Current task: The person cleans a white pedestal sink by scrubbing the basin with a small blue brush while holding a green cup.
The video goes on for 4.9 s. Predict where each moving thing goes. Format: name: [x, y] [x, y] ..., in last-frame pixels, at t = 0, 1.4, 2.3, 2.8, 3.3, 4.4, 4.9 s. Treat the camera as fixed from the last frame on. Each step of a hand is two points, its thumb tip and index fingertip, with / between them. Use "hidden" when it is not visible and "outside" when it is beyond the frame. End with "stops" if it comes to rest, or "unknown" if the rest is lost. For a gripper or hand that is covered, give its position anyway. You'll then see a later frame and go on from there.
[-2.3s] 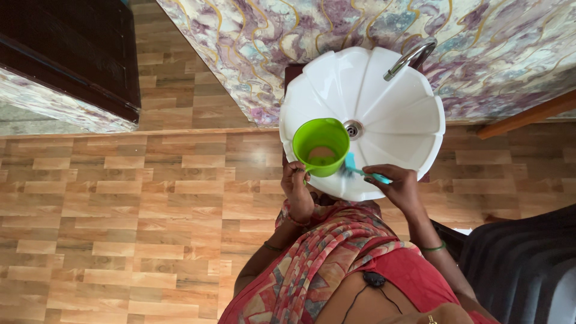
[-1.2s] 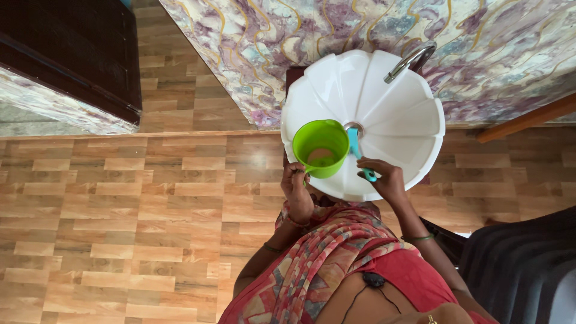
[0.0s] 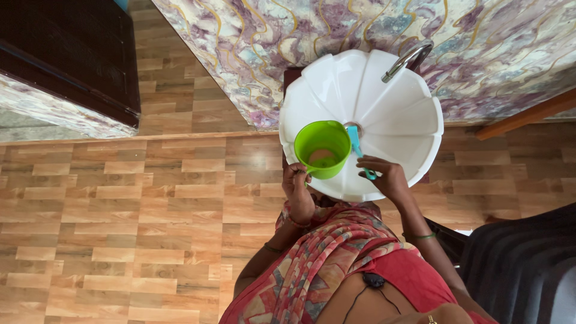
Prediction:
small blue scrub brush: [360, 154] [364, 163] [384, 167] [386, 160] [374, 147] [380, 134] [373, 125]
right hand: [360, 172]/[358, 162] [366, 175]/[365, 164] [382, 178]/[381, 168] [388, 171]/[388, 160] [377, 164]/[374, 155] [386, 153]/[383, 144] [382, 143]/[379, 134]

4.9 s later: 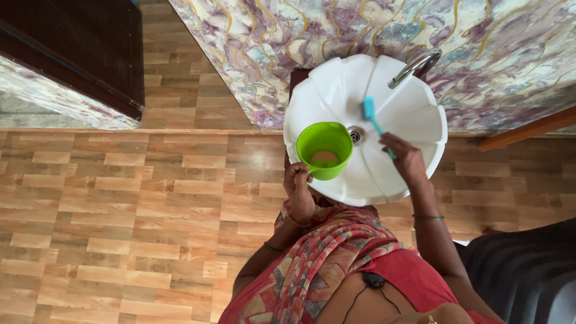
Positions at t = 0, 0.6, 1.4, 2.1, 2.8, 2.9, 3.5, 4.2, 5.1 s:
green plastic cup: [324, 150] [322, 149] [315, 149] [312, 151] [308, 147] [311, 148] [314, 148] [317, 151] [322, 153]
small blue scrub brush: [378, 129] [376, 123] [365, 131] [360, 124] [344, 146] [344, 153] [345, 159] [366, 163] [364, 151]
left hand: [305, 171]/[307, 169] [303, 170]/[304, 170] [298, 171]/[300, 170] [295, 174]/[297, 173] [293, 176]/[296, 174] [294, 175]/[297, 172] [296, 174]/[300, 173] [298, 176]/[301, 175] [303, 176]/[305, 176]
right hand: [386, 147]/[383, 138] [387, 139]/[383, 130] [371, 145]/[367, 137] [366, 135]/[361, 127] [352, 159]/[348, 152] [351, 169]/[347, 161] [359, 181]/[355, 173] [373, 181]/[368, 172] [369, 165]/[367, 157]

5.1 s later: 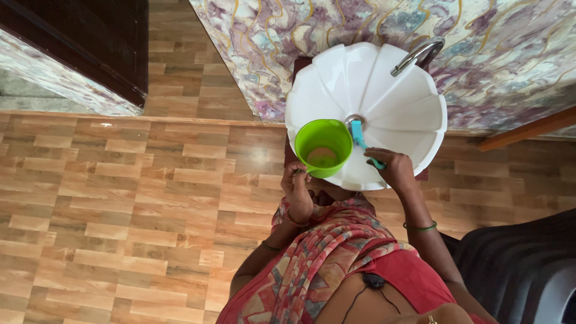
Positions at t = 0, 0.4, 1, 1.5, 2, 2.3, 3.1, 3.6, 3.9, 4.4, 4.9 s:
small blue scrub brush: [364, 147] [367, 141] [368, 147] [372, 151] [371, 145] [359, 146] [371, 144] [362, 144] [361, 175] [356, 158] [356, 154]
right hand: [369, 161]/[368, 153] [372, 154]/[370, 146] [374, 159]/[369, 152] [376, 164]/[369, 158] [377, 165]/[367, 157] [363, 165]/[355, 156] [376, 163]/[367, 156] [366, 163]/[358, 156] [369, 192]/[363, 179] [355, 178]/[349, 171] [353, 174]/[352, 163]

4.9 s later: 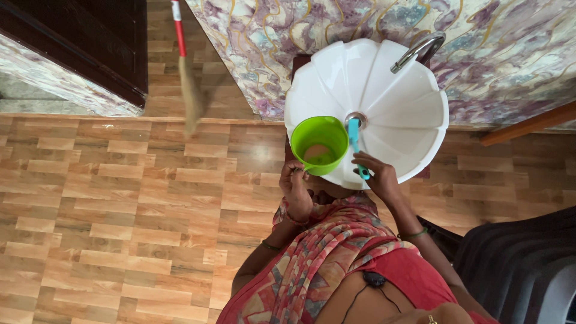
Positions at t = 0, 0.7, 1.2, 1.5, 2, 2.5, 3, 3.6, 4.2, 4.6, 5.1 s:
small blue scrub brush: [357, 151] [360, 152] [364, 160] [369, 166] [366, 155] [371, 166] [380, 175] [376, 170] [371, 163] [366, 161] [377, 178]
right hand: [354, 171]/[353, 161] [356, 172]/[354, 160] [365, 175]/[363, 164] [371, 182]/[369, 169] [364, 172]/[363, 162] [374, 178]/[373, 167] [385, 185]/[384, 173] [381, 183]/[379, 170] [376, 183]/[371, 167] [369, 181]/[367, 167] [382, 196]/[374, 184]

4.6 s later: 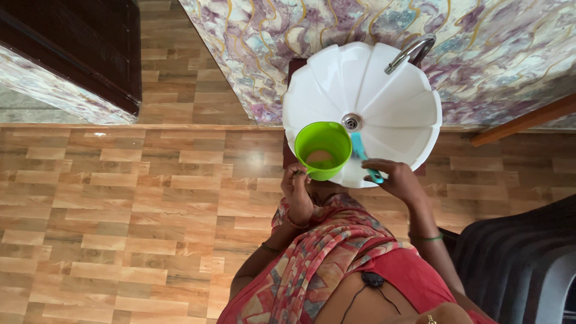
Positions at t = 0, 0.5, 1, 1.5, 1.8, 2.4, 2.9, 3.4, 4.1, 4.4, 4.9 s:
small blue scrub brush: [364, 159] [375, 176] [374, 163] [363, 150] [376, 166] [379, 165] [366, 159] [361, 141] [362, 137] [407, 134] [394, 124]
left hand: [302, 172]/[305, 171] [305, 168]/[308, 167] [312, 170]/[315, 169] [315, 178]/[318, 177] [314, 176]/[316, 175] [318, 168]/[314, 165] [314, 169]/[310, 169] [310, 166]/[307, 166] [313, 168]/[310, 169] stops
right hand: [368, 179]/[365, 166] [381, 194]/[373, 182] [375, 182]/[372, 169] [367, 167]/[362, 157] [387, 175]/[382, 165] [385, 171]/[381, 161] [367, 171]/[364, 162] [361, 155]/[359, 145] [363, 154]/[361, 144] [406, 152]/[406, 143] [406, 144]/[392, 133]

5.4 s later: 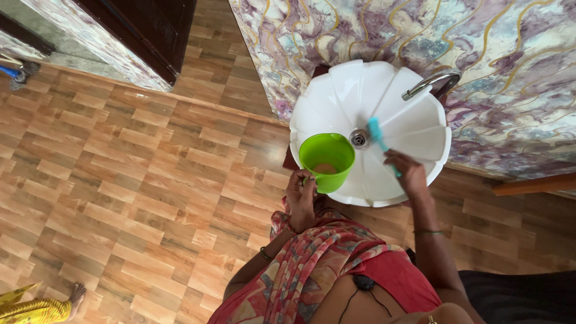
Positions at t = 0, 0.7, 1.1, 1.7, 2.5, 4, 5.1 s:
green plastic cup: [327, 162] [323, 165] [321, 161] [319, 160] [313, 157] [320, 153] [331, 162]
small blue scrub brush: [383, 148] [407, 123] [377, 146] [371, 145] [373, 141] [347, 174] [372, 188]
left hand: [312, 178]/[311, 175] [309, 181]/[308, 178] [307, 179]/[307, 176] [303, 180]/[304, 178] [299, 176]/[299, 176] [304, 172]/[306, 172] [313, 178]/[316, 178]
right hand: [395, 167]/[385, 161] [411, 146]/[405, 145] [384, 166]/[378, 163] [376, 162]/[370, 162] [379, 156]/[373, 153] [352, 185]/[351, 184] [380, 197]/[376, 185]

